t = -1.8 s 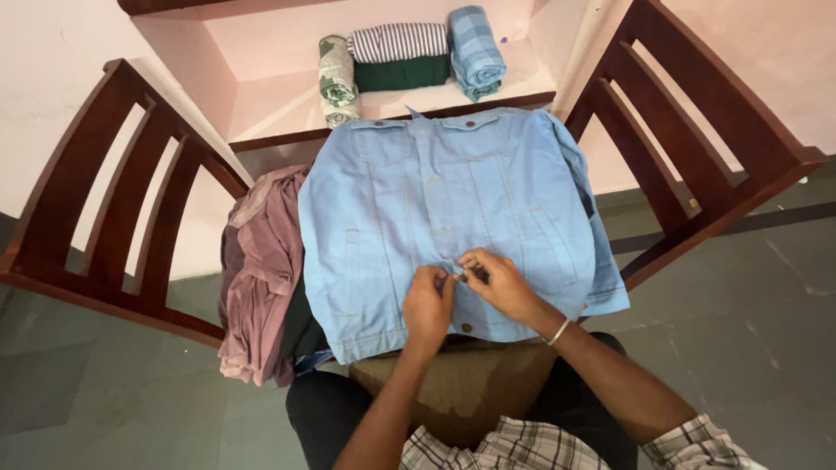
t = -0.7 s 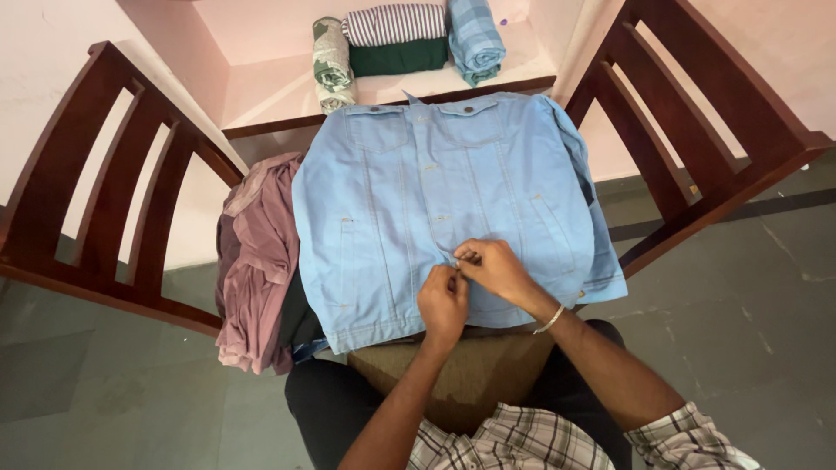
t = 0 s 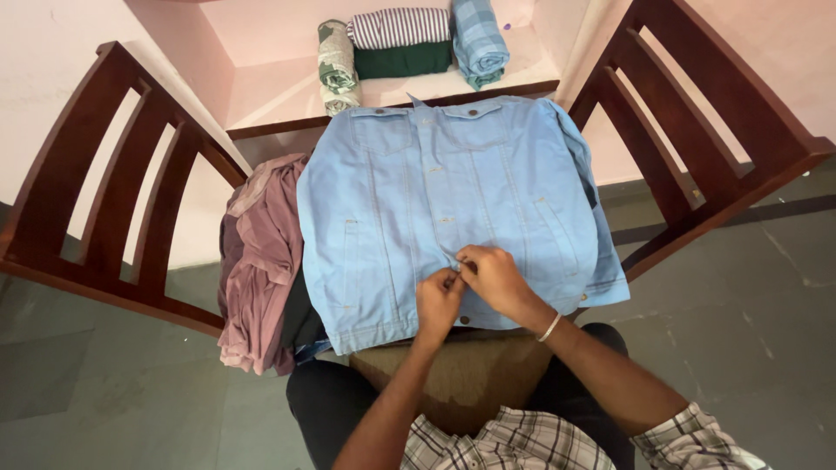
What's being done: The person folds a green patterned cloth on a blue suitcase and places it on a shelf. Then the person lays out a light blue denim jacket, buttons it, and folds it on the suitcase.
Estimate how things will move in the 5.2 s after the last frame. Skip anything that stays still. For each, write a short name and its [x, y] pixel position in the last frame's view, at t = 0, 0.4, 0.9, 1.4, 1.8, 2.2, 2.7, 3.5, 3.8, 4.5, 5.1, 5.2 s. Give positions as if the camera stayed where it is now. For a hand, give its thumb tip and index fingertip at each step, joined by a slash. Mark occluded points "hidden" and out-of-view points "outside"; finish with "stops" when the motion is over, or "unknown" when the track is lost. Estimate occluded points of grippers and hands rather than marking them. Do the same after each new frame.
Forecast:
light blue denim jacket: [447, 204] [447, 203] [448, 204] [446, 201] [448, 202] [445, 202] [447, 202] [446, 200] [446, 201] [449, 206] [460, 223] [458, 222]
left hand: [463, 275]/[459, 278] [467, 277]/[459, 282] [467, 273]/[463, 280] [461, 273]/[456, 281] [463, 272]/[455, 277] [460, 270]/[458, 280] [462, 273]/[455, 279] [460, 268]/[445, 277] [444, 276]/[433, 290] [353, 329]/[355, 326] [378, 385]/[372, 418] [393, 374]/[379, 409]
right hand: [462, 267]/[460, 256] [464, 268]/[462, 258] [467, 259]/[465, 254] [463, 263]/[462, 256] [465, 262]/[463, 254] [468, 267]/[462, 254] [468, 264]/[464, 253] [470, 275]/[463, 263] [520, 274]/[531, 250] [581, 297]/[575, 289] [590, 343]/[598, 335] [600, 328]/[613, 318]

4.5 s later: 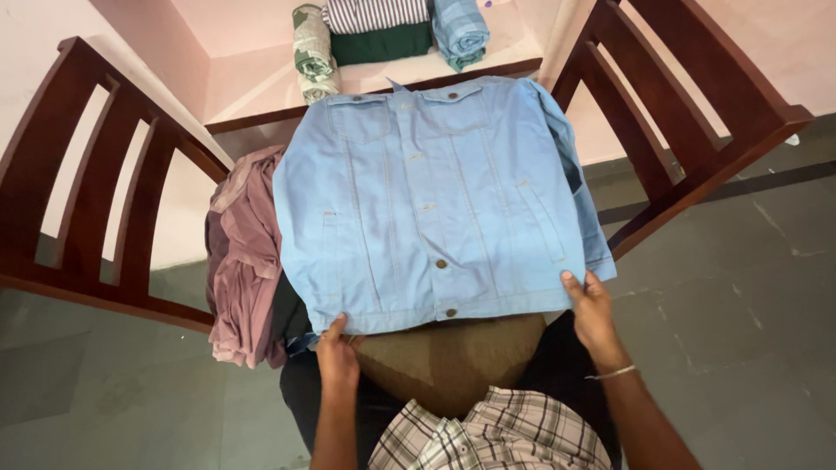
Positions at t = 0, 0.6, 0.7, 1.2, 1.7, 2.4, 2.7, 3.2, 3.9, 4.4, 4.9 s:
light blue denim jacket: [431, 189] [444, 206] stops
left hand: [341, 317]/[344, 315] [370, 371]/[365, 403] [382, 359]/[370, 394] [451, 262]/[433, 256] [444, 258]/[440, 258] [440, 248]/[431, 238] [442, 246]/[433, 238] [446, 248]/[443, 248] [445, 260]/[441, 250] [441, 255]/[438, 247] [441, 253]/[437, 251]
right hand: [565, 273]/[560, 265] [576, 319]/[584, 309] [585, 303]/[597, 292] [504, 258]/[505, 246] [486, 263]/[486, 248] [463, 242]/[448, 225] [457, 240]/[448, 225] [453, 249]/[445, 237] [455, 248]/[450, 246] [453, 263]/[447, 242] [459, 261]/[445, 243]

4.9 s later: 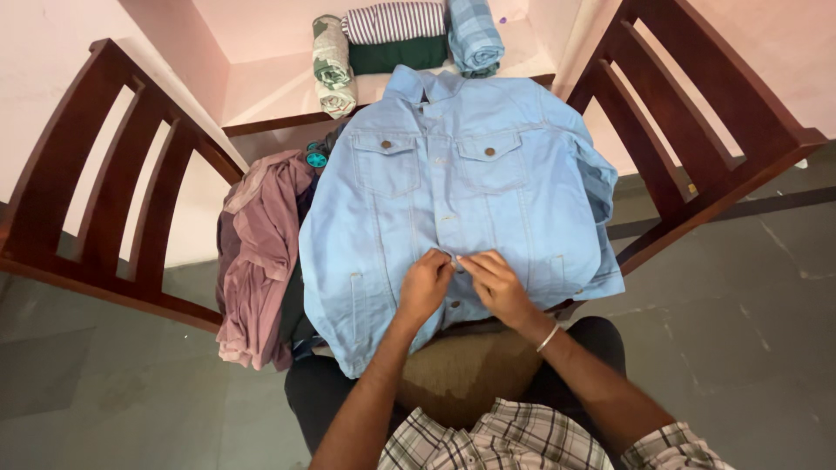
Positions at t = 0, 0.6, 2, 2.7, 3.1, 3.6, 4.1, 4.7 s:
right hand: [471, 274]/[459, 255] [469, 273]/[464, 256] [467, 265]/[464, 254] [468, 262]/[464, 254] [464, 267]/[464, 252] [464, 267]/[462, 253] [461, 270]/[460, 257] [465, 253]/[463, 247]

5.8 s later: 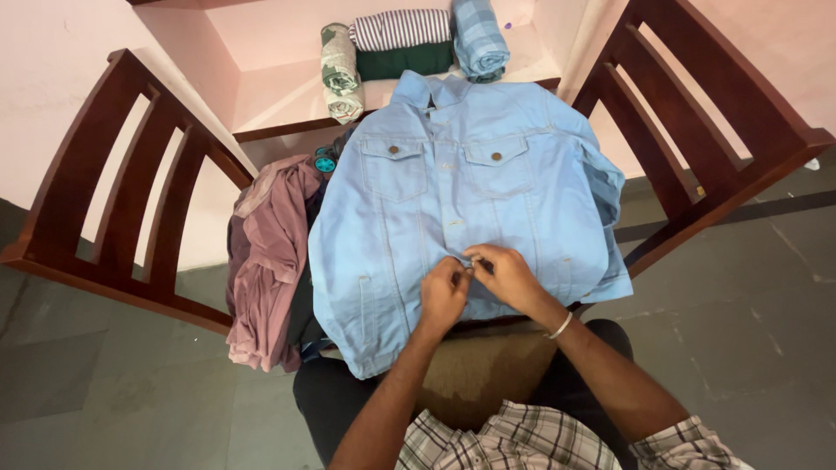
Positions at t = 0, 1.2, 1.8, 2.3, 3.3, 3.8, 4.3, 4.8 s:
light blue denim jacket: [461, 222] [465, 242] stops
left hand: [468, 270]/[462, 273] [471, 308]/[468, 313] [469, 278]/[463, 281] [477, 252]/[466, 255] [477, 259]/[463, 247] [468, 252]/[464, 240] [517, 337]/[511, 318] [523, 375]/[518, 348]
right hand: [474, 266]/[467, 251] [479, 266]/[476, 251] [475, 267]/[469, 252] [481, 249]/[478, 239] [485, 258]/[479, 242] [478, 269]/[473, 246] [473, 264]/[471, 249] [473, 263]/[470, 248]

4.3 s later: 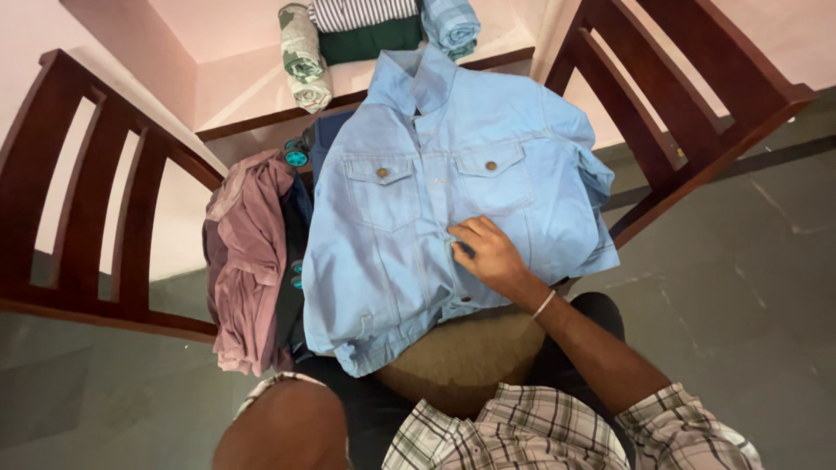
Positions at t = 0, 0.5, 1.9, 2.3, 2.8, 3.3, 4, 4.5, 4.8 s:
left hand: [496, 328]/[489, 308] [500, 372]/[494, 343] [459, 235]/[450, 229] [453, 234]/[449, 227] [451, 229]/[447, 224] [448, 231]/[444, 226] [450, 231]/[447, 223] [463, 226]/[456, 235] [466, 229]/[457, 237]
right hand: [456, 249]/[453, 233] [456, 247]/[452, 232] [467, 231]/[464, 219] [464, 231]/[459, 218] [461, 223]/[456, 212] [458, 230]/[445, 211] [458, 226]/[452, 213] [465, 220]/[459, 215] [467, 220]/[460, 214]

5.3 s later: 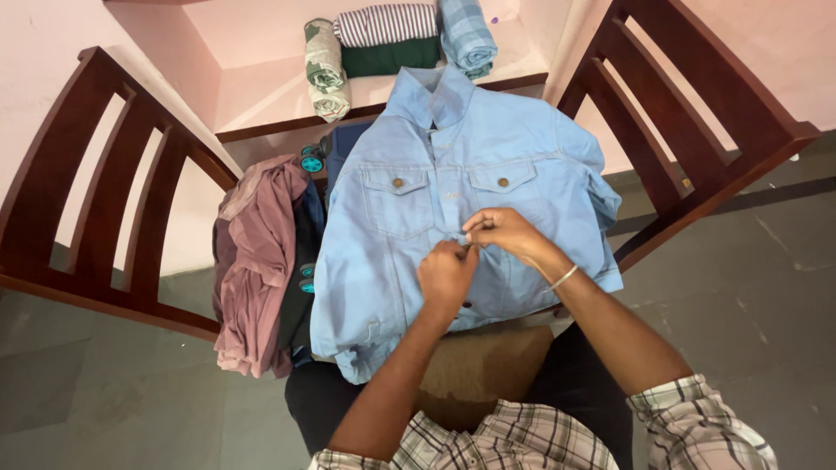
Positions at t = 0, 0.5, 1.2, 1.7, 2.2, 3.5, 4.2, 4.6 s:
light blue denim jacket: [461, 232] [462, 239] [460, 244] [463, 251] [463, 257] stops
left hand: [475, 247]/[465, 255] [471, 254]/[462, 259] [443, 271]/[426, 277] [445, 302]/[442, 299] [450, 242]/[439, 244] [450, 213]/[450, 209] [455, 210]/[455, 213] [457, 212]/[456, 218]
right hand: [471, 238]/[466, 232] [473, 240]/[466, 234] [483, 246]/[478, 239] [473, 225]/[467, 215] [464, 208]/[462, 202] [469, 209]/[467, 201] stops

